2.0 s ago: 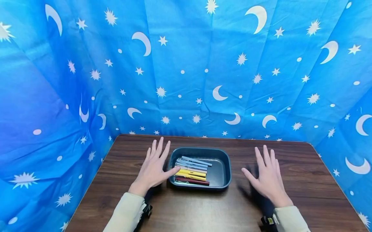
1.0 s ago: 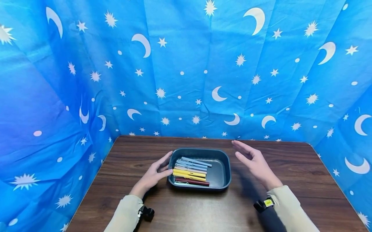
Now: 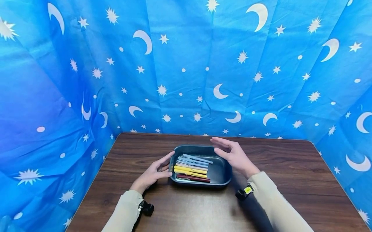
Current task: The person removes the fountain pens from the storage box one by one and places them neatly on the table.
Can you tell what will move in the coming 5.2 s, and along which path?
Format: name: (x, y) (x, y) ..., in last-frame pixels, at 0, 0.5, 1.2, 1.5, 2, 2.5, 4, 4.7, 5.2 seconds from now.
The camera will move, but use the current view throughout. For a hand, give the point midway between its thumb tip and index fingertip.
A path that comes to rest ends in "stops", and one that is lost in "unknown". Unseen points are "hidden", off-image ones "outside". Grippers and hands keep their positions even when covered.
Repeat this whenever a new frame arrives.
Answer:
light blue fountain pen: (198, 159) (198, 159) (198, 159) (198, 159) (198, 159) (196, 159) (197, 157) (199, 151) (213, 146)
right hand: (204, 143) (197, 147) (191, 153) (192, 154) (193, 156) (195, 157) (194, 155) (198, 150) (212, 146)

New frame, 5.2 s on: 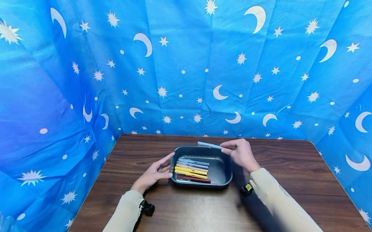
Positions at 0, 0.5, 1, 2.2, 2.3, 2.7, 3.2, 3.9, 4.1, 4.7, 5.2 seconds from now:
light blue fountain pen: (213, 146) (233, 144) (249, 148) (248, 157) stops
right hand: (212, 146) (232, 144) (246, 148) (244, 155) (244, 155) (244, 154) (244, 154) (246, 150) (244, 148) (231, 144) (216, 147)

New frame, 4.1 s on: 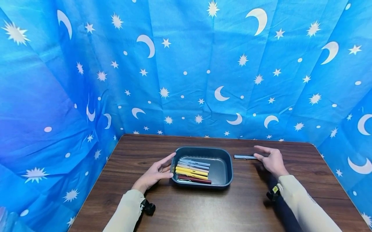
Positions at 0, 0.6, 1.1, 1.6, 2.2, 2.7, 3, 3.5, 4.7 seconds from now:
right hand: (245, 149) (233, 145) (217, 148) (205, 151) (196, 153) (195, 155) (195, 157) (195, 159) (195, 160)

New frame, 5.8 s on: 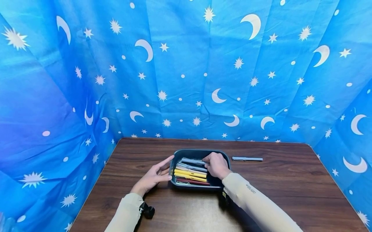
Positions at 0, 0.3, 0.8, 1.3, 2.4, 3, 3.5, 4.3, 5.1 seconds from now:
light blue fountain pen: (195, 162) (195, 161) (195, 160) (196, 162) (215, 156) (235, 158) (246, 162) (250, 167) (249, 167)
right hand: (195, 161) (195, 160) (195, 159) (195, 158) (217, 154) (236, 157) (246, 162) (250, 165) (248, 166)

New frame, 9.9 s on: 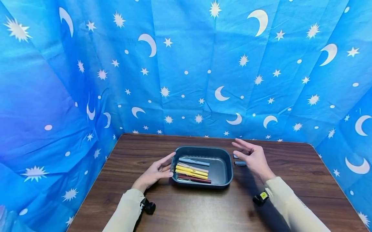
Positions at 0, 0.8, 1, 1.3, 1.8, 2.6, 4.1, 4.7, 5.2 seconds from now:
right hand: (225, 143) (201, 148) (197, 150) (195, 152) (192, 155) (191, 159) (193, 161) (194, 157) (198, 156)

